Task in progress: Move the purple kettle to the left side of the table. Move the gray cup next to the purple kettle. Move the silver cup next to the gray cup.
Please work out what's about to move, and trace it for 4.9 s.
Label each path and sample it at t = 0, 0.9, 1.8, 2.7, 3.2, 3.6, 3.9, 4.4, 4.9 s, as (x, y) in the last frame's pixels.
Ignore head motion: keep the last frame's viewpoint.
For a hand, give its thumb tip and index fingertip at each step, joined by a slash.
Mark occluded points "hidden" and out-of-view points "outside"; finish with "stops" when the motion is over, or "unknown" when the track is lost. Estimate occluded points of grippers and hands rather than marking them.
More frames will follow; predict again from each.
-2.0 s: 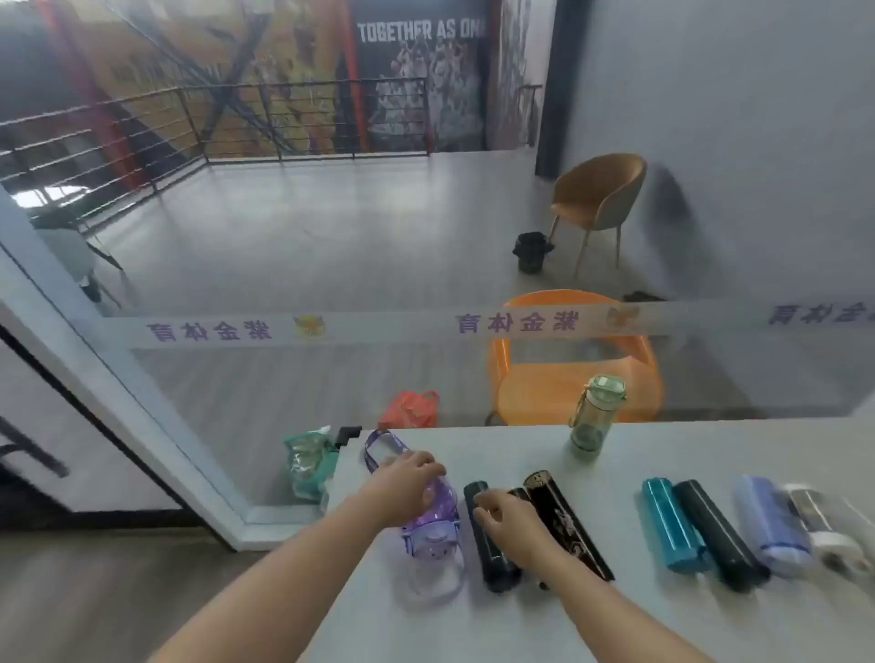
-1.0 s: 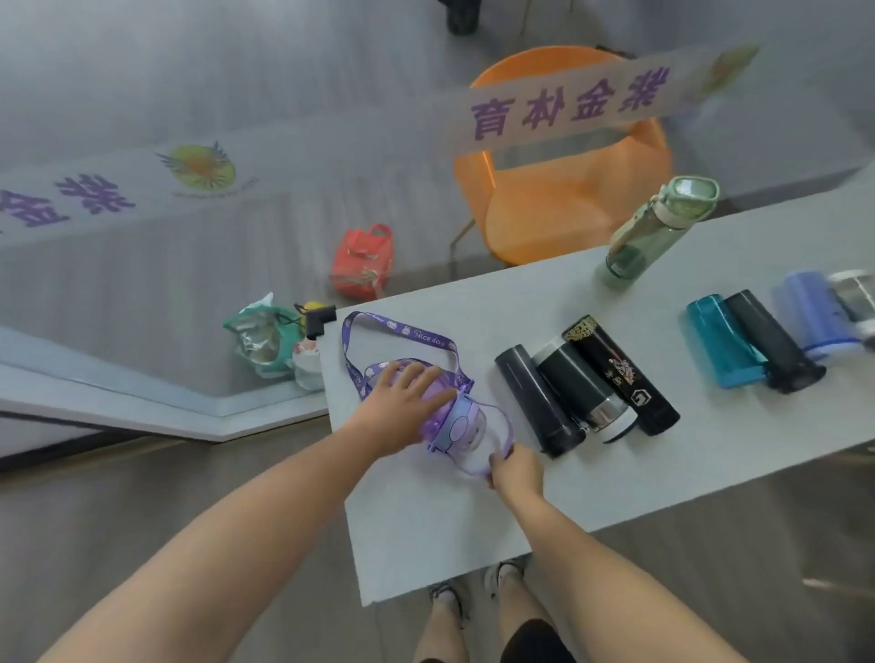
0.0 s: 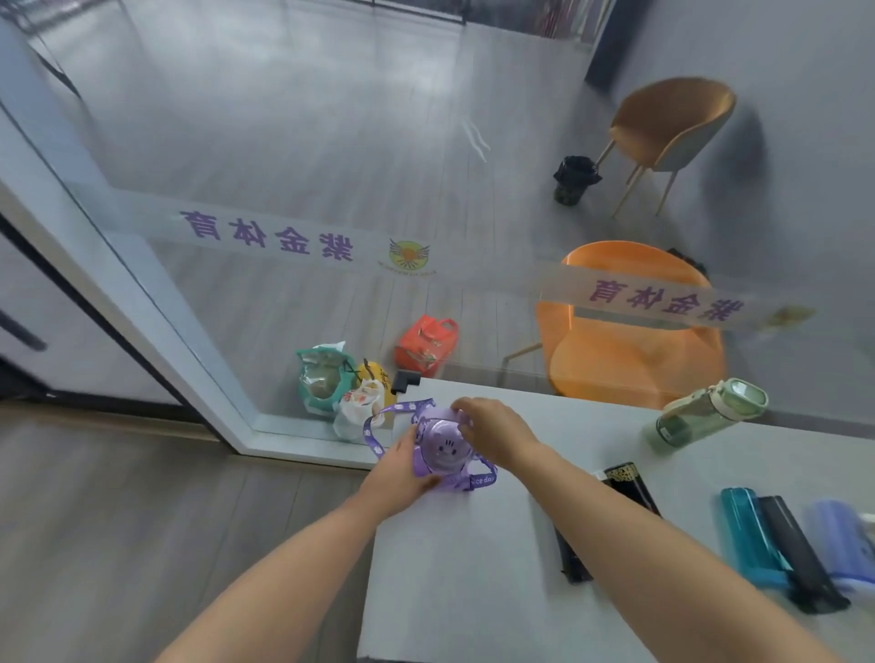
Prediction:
gray cup with black lid: (571, 555) (579, 530) (544, 504) (541, 490) stops
dark cup with silver band: (624, 514) (624, 514) (624, 514) (624, 514) (629, 530) (599, 530) (601, 523) (623, 513) (628, 517)
black cup with gold pattern: (633, 489) (633, 489) (633, 489) (633, 489) (633, 489) (633, 489) (633, 489) (633, 489) (654, 532)
left hand: (443, 476)/(419, 423) (481, 500)/(472, 481) (567, 564)/(545, 539) (549, 493)/(541, 474) (652, 558)/(651, 541) (632, 599)/(614, 562) (629, 582)/(611, 550) (648, 527)/(640, 505) (669, 533)/(653, 516)
right hand: (469, 424)/(457, 409) (570, 496)/(562, 466) (584, 565)/(572, 535) (564, 488)/(559, 478) (657, 558)/(648, 527) (641, 596)/(628, 541) (630, 584)/(626, 528) (660, 524)/(647, 499) (684, 523)/(668, 509)

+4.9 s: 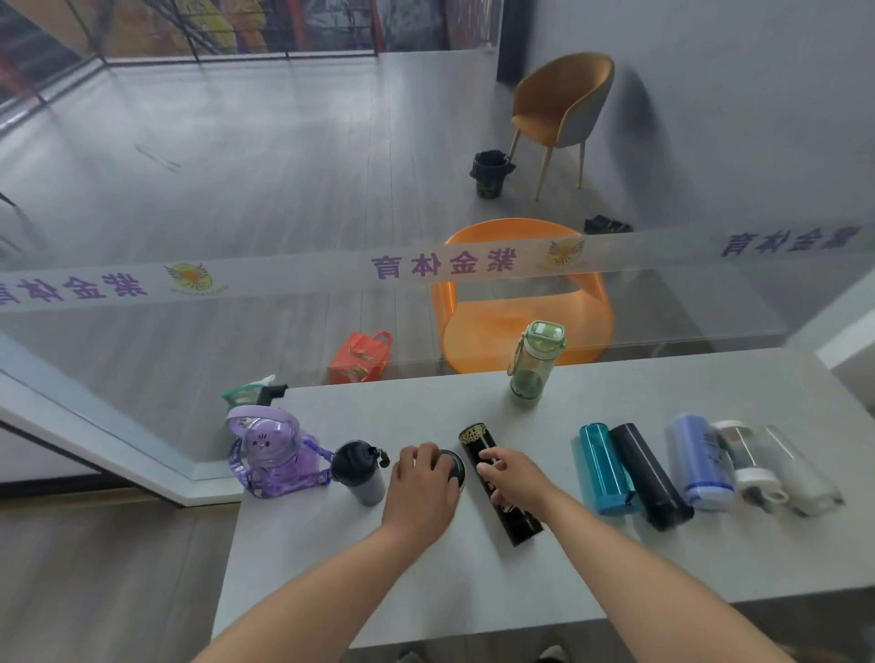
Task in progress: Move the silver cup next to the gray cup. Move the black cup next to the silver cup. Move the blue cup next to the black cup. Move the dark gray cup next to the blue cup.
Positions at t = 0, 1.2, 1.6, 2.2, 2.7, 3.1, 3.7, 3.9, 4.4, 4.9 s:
black cup with gold pattern: (499, 484) (515, 473) (518, 455) (510, 452) stops
teal blue cup: (606, 468) (606, 468) (606, 468) (606, 468) (606, 466) (600, 465) (600, 450) stops
left hand: (452, 477)/(447, 465) (545, 513)/(529, 488) (527, 451)/(519, 436) (590, 476)/(586, 462) (613, 512)/(597, 487) (613, 489)/(594, 470) (606, 459)/(601, 438) (604, 461)/(601, 441) (662, 506)/(653, 486) (674, 518)/(656, 496)
right hand: (481, 466)/(480, 457) (564, 509)/(538, 470) (543, 457)/(532, 437) (619, 467)/(609, 454) (632, 506)/(618, 470) (619, 486)/(614, 462) (625, 443)/(616, 434) (638, 439)/(629, 430) (701, 511)/(683, 481) (681, 520)/(667, 482)

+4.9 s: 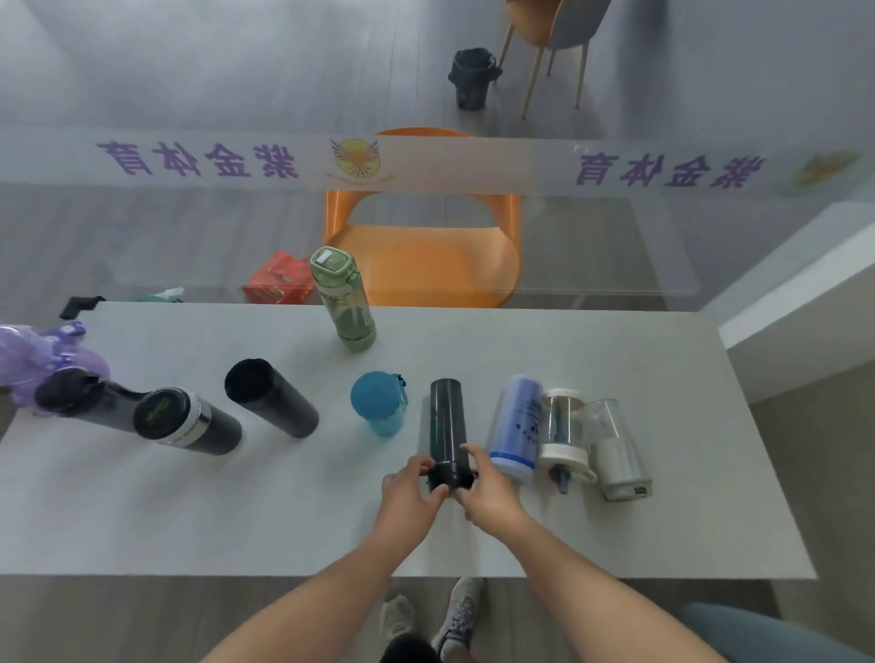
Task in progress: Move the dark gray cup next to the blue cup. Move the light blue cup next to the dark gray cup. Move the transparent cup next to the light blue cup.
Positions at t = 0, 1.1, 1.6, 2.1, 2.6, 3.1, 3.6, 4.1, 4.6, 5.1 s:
dark gray cup with black lid: (448, 433) (444, 402) stops
light blue cup: (517, 428) (517, 428) (516, 429) (511, 426) (516, 448) (517, 408) (513, 414) stops
transparent cup with white lid and straw: (563, 437) (563, 437) (563, 437) (563, 437) (563, 437) (563, 434) (561, 435) (552, 432) (578, 453) (578, 412)
left hand: (445, 487)/(435, 462) (437, 451)/(444, 403) (487, 474)/(495, 446) (511, 476)/(505, 454) (517, 467)/(524, 432) (521, 452)/(532, 413) (565, 463)/(565, 445) (568, 475)/(547, 444) (615, 486)/(604, 450) (603, 463)/(613, 416)
right hand: (454, 490)/(458, 448) (520, 460)/(517, 444) (535, 467)/(532, 448) (521, 480)/(525, 450) (548, 457)/(544, 442) (596, 456)/(587, 439) (611, 456)/(601, 440) (580, 471)/(579, 442) (606, 462)/(604, 451) (647, 461)/(645, 442)

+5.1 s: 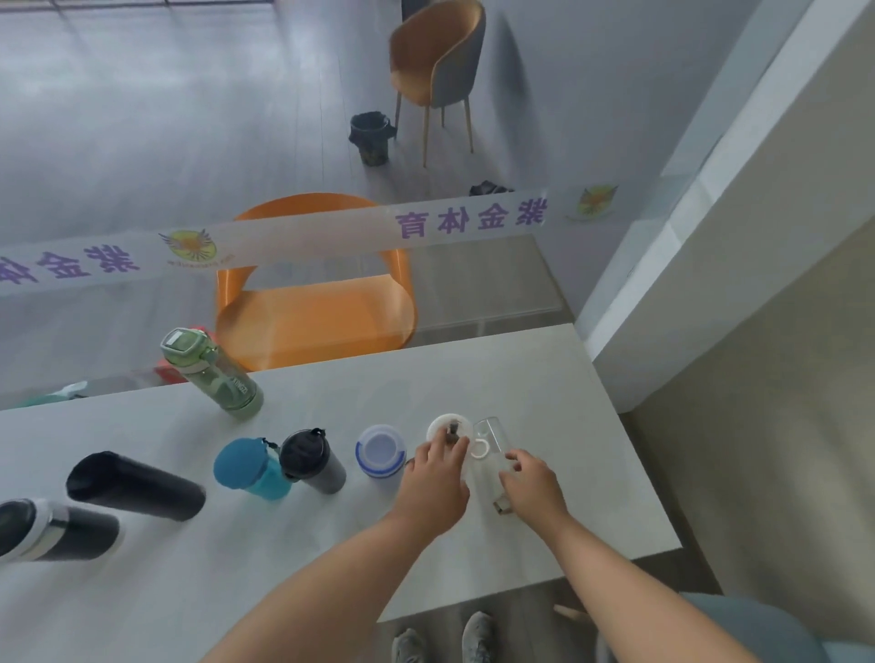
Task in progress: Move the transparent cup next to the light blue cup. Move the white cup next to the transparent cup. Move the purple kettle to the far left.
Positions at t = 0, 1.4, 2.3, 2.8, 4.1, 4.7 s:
frosted white cup: (498, 462) (548, 429) stops
left hand: (460, 484)/(464, 437) (552, 446)/(544, 423) (392, 537)/(389, 505) outside outside outside
right hand: (505, 472)/(507, 455) (568, 422)/(567, 419) (459, 481)/(462, 450) (41, 574)/(54, 535) outside outside

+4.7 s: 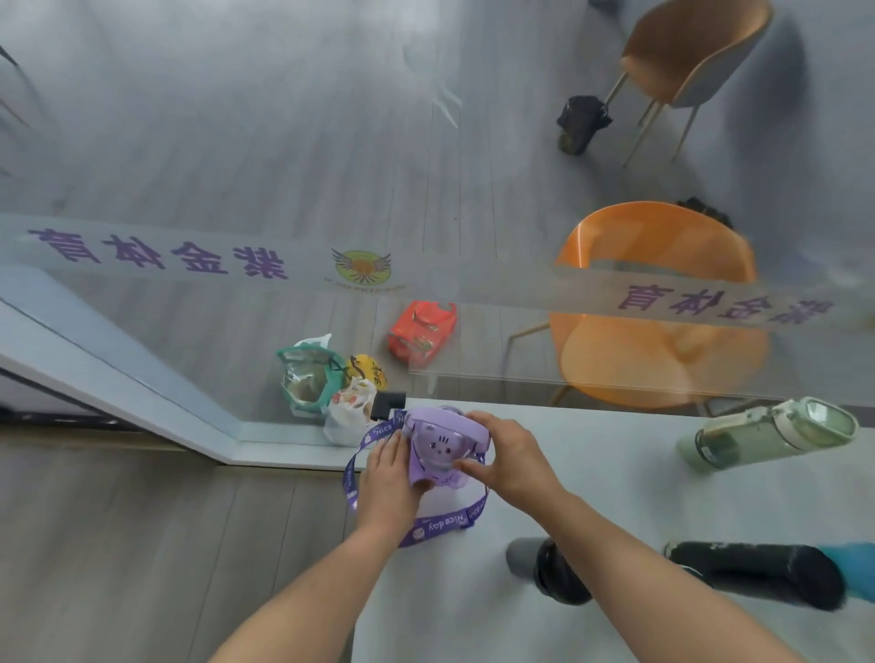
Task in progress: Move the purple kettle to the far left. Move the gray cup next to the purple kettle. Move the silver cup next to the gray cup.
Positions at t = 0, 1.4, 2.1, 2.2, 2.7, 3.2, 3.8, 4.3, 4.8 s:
purple kettle with strap: (442, 455) (436, 414) (431, 406) stops
gray cup with black lid: (548, 567) (548, 567) (555, 553) (554, 536) (537, 425) (533, 416) (546, 413) stops
dark cup with silver band: (652, 594) (652, 594) (652, 594) (652, 594) (652, 594) (652, 594) (649, 599) (615, 521) (603, 437)
left hand: (434, 478)/(402, 428) (466, 508)/(455, 471) (559, 590)/(563, 539) (556, 566)/(562, 521) (529, 444)/(531, 420) (530, 433)/(533, 400) (579, 489)/(597, 448) (561, 464)/(572, 428) (567, 431)/(563, 391)
right hand: (452, 464)/(462, 413) (519, 461)/(526, 428) (581, 599)/(578, 551) (576, 576)/(573, 528) (549, 443)/(553, 399) (542, 433)/(548, 382) (651, 597)/(659, 525) (635, 541)/(628, 491) (622, 449)/(606, 401)

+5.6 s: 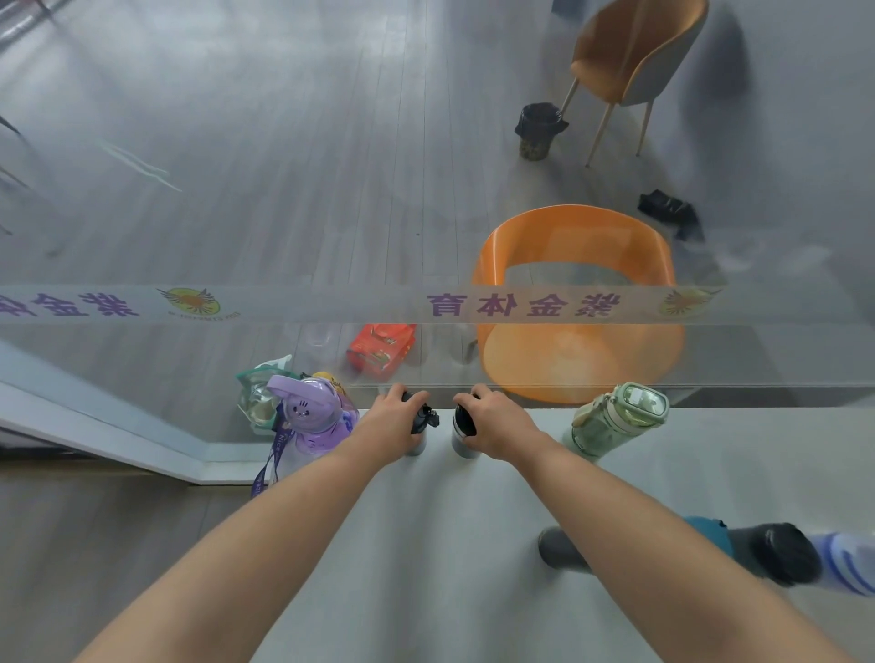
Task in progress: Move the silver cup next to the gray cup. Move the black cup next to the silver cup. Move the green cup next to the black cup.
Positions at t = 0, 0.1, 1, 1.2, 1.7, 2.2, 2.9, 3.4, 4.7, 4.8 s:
dark cup with silver band: (466, 431) (468, 431) (487, 427) (488, 423) (484, 425) (481, 428) (462, 420) stops
black cup with gold pattern: (571, 550) (571, 550) (571, 550) (573, 561) (556, 476) (556, 438) (576, 441) (579, 444) (578, 428) (578, 428)
teal blue cup: (708, 533) (708, 533) (708, 533) (708, 533) (708, 533) (708, 533) (708, 533) (708, 533) (694, 536) (699, 515)
green flip-top bottle: (617, 420) (617, 420) (617, 420) (617, 420) (617, 420) (617, 420) (605, 421) (617, 431) (643, 435) (641, 433)
left hand: (420, 434)/(424, 395) (419, 433)/(424, 395) (493, 449)/(506, 410) (501, 458)/(517, 416) (493, 437)/(497, 408) (489, 437)/(498, 402) (577, 446)/(585, 394) (575, 442)/(584, 396) (663, 465)/(668, 409) (671, 454)/(672, 398)
right hand: (468, 439)/(459, 401) (469, 440)/(462, 402) (555, 517)/(565, 460) (583, 583)/(571, 506) (570, 475)/(554, 442) (560, 442)/(548, 411) (631, 437)/(612, 385) (645, 443)/(623, 392) (703, 550)/(675, 493) (705, 527)/(682, 475)

